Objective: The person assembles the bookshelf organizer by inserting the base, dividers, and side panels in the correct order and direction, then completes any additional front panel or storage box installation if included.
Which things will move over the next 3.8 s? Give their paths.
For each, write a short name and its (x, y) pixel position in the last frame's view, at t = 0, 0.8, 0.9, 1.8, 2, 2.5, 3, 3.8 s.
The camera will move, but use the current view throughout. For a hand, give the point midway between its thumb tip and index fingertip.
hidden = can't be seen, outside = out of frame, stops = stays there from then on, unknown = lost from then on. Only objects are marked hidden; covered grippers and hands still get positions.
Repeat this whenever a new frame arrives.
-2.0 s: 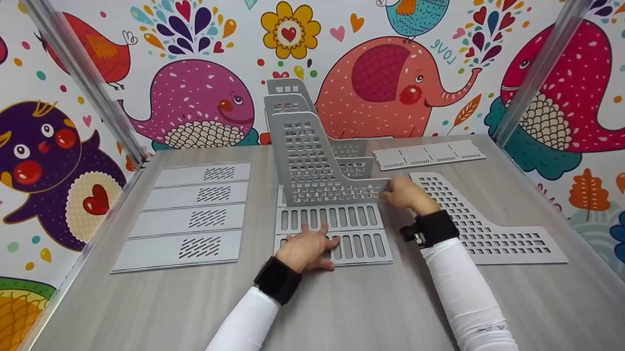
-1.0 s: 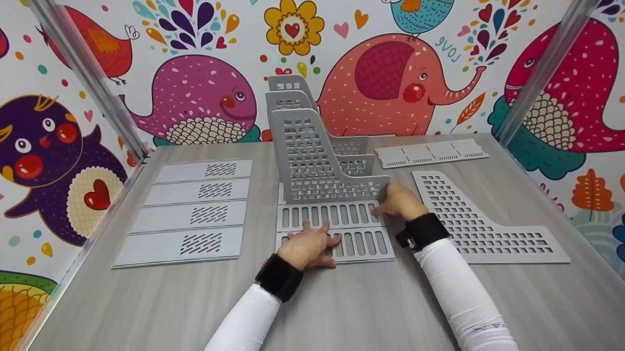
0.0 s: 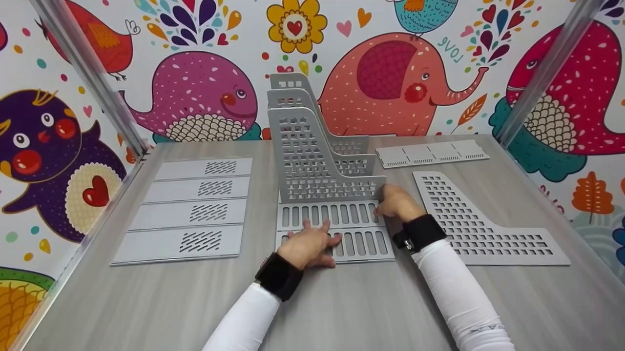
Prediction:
gray perforated L-shaped divider: (474, 229) (474, 229) (474, 229) (452, 216) (448, 219) (442, 215) (428, 191) (427, 185)
right hand: (377, 211) (378, 212) (378, 212) (446, 208) (447, 208) (442, 188) (433, 163) (431, 162)

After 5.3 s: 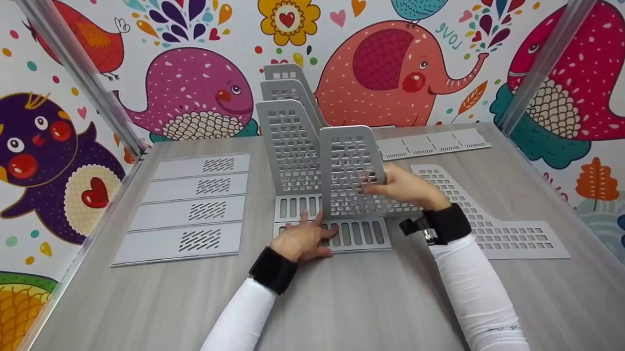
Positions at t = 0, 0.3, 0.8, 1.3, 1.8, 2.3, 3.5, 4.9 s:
gray slotted organizer base with attached dividers: (312, 206) (313, 206) (316, 208) (330, 224) (341, 223) (345, 221) (340, 217) (337, 211)
gray perforated L-shaped divider: (359, 182) (361, 183) (366, 180) (347, 181) (328, 178) (334, 180) (320, 178) (312, 164)
gray perforated L-shaped divider: (481, 227) (481, 227) (481, 227) (481, 227) (481, 227) (481, 227) (481, 227) (451, 217)
left hand: (335, 246) (332, 246) (293, 238) (291, 244) (296, 233) (293, 244) (293, 234) (291, 226)
right hand: (359, 193) (393, 207) (419, 211) (405, 211) (388, 208) (385, 206) (395, 205) (447, 204)

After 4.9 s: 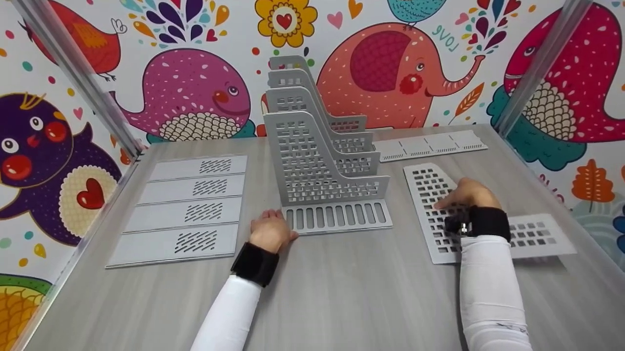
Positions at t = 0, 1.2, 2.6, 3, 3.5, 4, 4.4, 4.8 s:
gray slotted organizer base with attached dividers: (334, 212) (334, 212) (299, 218) (297, 218) (329, 196) stops
gray perforated L-shaped divider: (312, 170) (312, 170) (312, 170) (312, 170) (312, 170) (312, 170) (312, 170) (304, 130)
gray perforated L-shaped divider: (446, 218) (432, 185) (341, 196) (343, 194) (317, 198) stops
left hand: (287, 227) (287, 229) (288, 239) (281, 239) (290, 243) (284, 239) (278, 247) (291, 233)
right hand: (444, 205) (428, 172) (344, 204) (401, 221) (385, 223) (375, 223) (382, 195) (387, 198)

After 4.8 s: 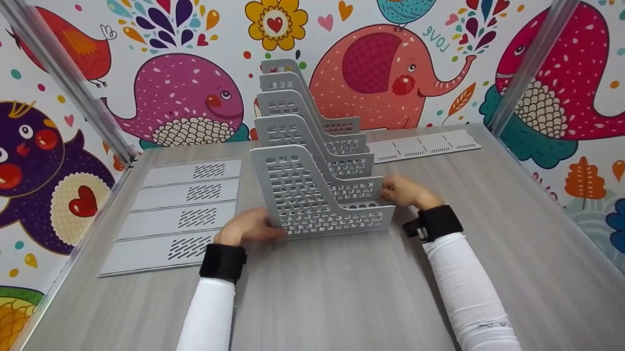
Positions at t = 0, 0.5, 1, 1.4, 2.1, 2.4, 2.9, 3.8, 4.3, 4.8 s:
gray slotted organizer base with attached dividers: (324, 196) (338, 195) (368, 182) (403, 169) (424, 151) (423, 154) (423, 154) (425, 153) stops
gray perforated L-shaped divider: (289, 106) (299, 131) (315, 150) (330, 162) (359, 182) (360, 187) stops
gray perforated L-shaped divider: (292, 135) (302, 156) (315, 179) (335, 198) (372, 209) (370, 213) (372, 213) stops
gray perforated L-shaped divider: (309, 202) (307, 203) (322, 220) (349, 235) (386, 247) (380, 250) (381, 250) (386, 248) (392, 248) (393, 249)
left hand: (285, 237) (291, 236) (246, 196) (245, 204) (280, 233) (279, 242) (290, 242) (304, 232) stops
right hand: (382, 199) (389, 183) (411, 162) (430, 150) (437, 147) (428, 151) (426, 152) (429, 148) (434, 147) (409, 111)

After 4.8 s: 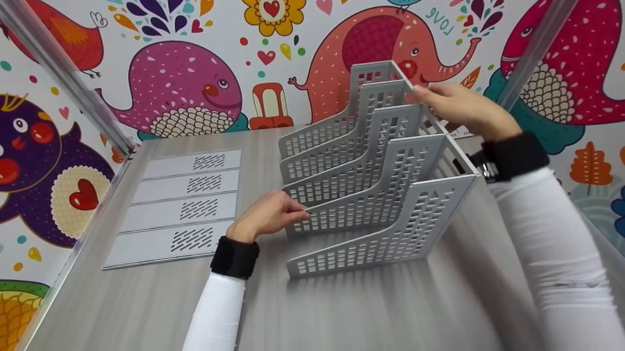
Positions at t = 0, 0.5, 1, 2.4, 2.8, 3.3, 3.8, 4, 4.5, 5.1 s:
gray slotted organizer base with attached dividers: (432, 143) (432, 144) (454, 143) (494, 138) (491, 138) (492, 137) stops
gray perforated L-shaped divider: (365, 175) (366, 177) (380, 178) (419, 167) stops
gray perforated L-shaped divider: (379, 203) (379, 204) (396, 207) (434, 195) stops
gray perforated L-shaped divider: (395, 239) (395, 239) (414, 243) (457, 231) (455, 229) stops
large gray grooved back panel with vents: (182, 205) (182, 205) hidden (286, 209) stops
right hand: (412, 98) (412, 114) (429, 115) (468, 107) (464, 105) (514, 86) (434, 274) (367, 251) (355, 249) (359, 248)

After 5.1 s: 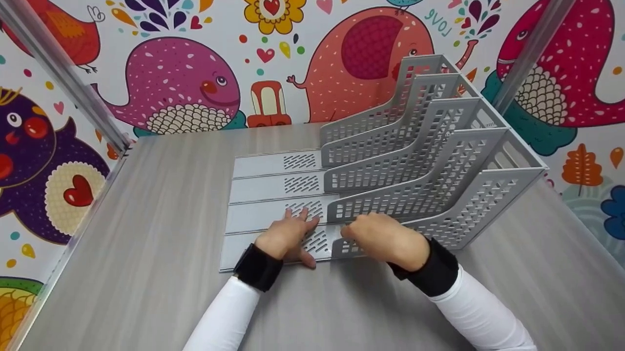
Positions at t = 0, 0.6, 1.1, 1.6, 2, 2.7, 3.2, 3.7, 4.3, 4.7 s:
gray perforated L-shaped divider: (417, 167) (418, 165) (418, 165) (430, 155) (429, 156) (426, 156) (439, 133) stops
gray perforated L-shaped divider: (433, 193) (434, 192) (434, 192) (456, 175) (456, 175) (453, 177) (464, 159) stops
gray perforated L-shaped divider: (455, 224) (462, 220) (462, 220) (488, 202) (488, 202) (484, 203) (495, 193) (492, 195) stops
right hand: (356, 246) (353, 237) (333, 166) (343, 171) (342, 170) (338, 167) (341, 130) (353, 130) stops

